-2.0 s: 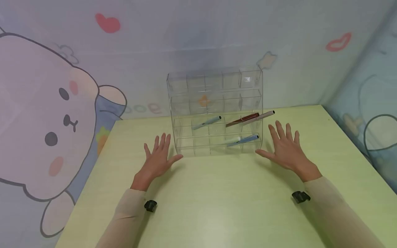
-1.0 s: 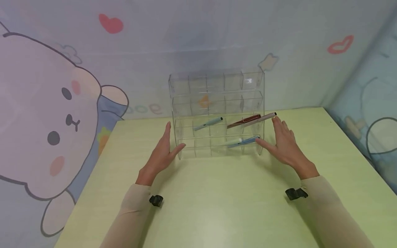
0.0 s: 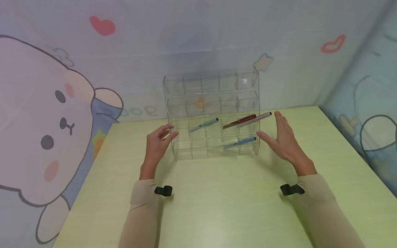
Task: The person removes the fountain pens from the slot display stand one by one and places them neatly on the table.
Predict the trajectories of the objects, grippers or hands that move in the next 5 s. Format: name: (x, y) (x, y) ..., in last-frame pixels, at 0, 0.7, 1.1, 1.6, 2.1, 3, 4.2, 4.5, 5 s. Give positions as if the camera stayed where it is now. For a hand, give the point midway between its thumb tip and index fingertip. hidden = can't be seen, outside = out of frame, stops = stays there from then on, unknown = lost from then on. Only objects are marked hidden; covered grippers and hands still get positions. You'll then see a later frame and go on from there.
beige fountain pen: (256, 119) (256, 119) (256, 119) (255, 119) (255, 118) (273, 106) (272, 110) (260, 118) (252, 127)
right hand: (262, 122) (264, 116) (264, 113) (256, 114) (256, 114) (276, 102) (276, 101) (265, 106) (255, 112)

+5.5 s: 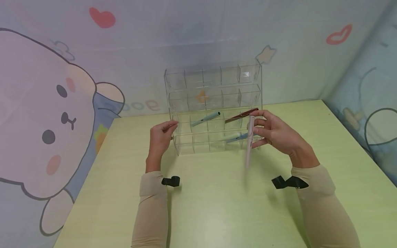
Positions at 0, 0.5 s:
beige fountain pen: (250, 140) (243, 154)
right hand: (246, 122) (238, 135)

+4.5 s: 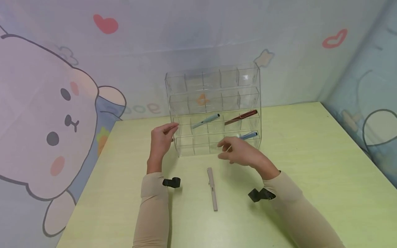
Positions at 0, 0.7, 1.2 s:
right hand: (217, 150) (232, 131) (242, 122)

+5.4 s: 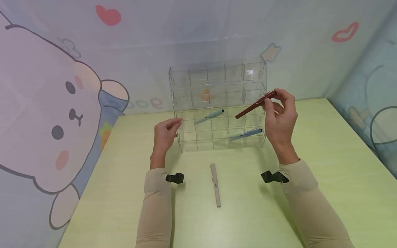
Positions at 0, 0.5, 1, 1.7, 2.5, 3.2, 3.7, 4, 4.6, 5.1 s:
dark red fountain pen: (256, 105) (255, 108) (255, 112) (248, 125) (244, 147) (239, 162) (232, 171) (229, 175) (225, 181) (224, 185)
right hand: (265, 96) (265, 96) (262, 97) (251, 108) (240, 127) (231, 142) (226, 150) (223, 153) (219, 160) (218, 165)

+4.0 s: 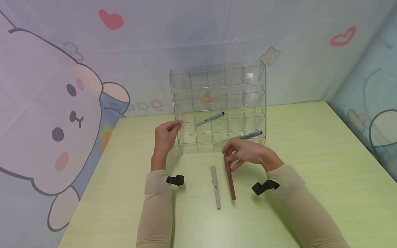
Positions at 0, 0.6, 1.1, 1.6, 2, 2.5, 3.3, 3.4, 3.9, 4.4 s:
dark red fountain pen: (230, 176) (225, 183) (224, 187) stops
right hand: (223, 154) (219, 161) (218, 167) (218, 168) (217, 168) (217, 167) (217, 166) (216, 166) (218, 163) (220, 155)

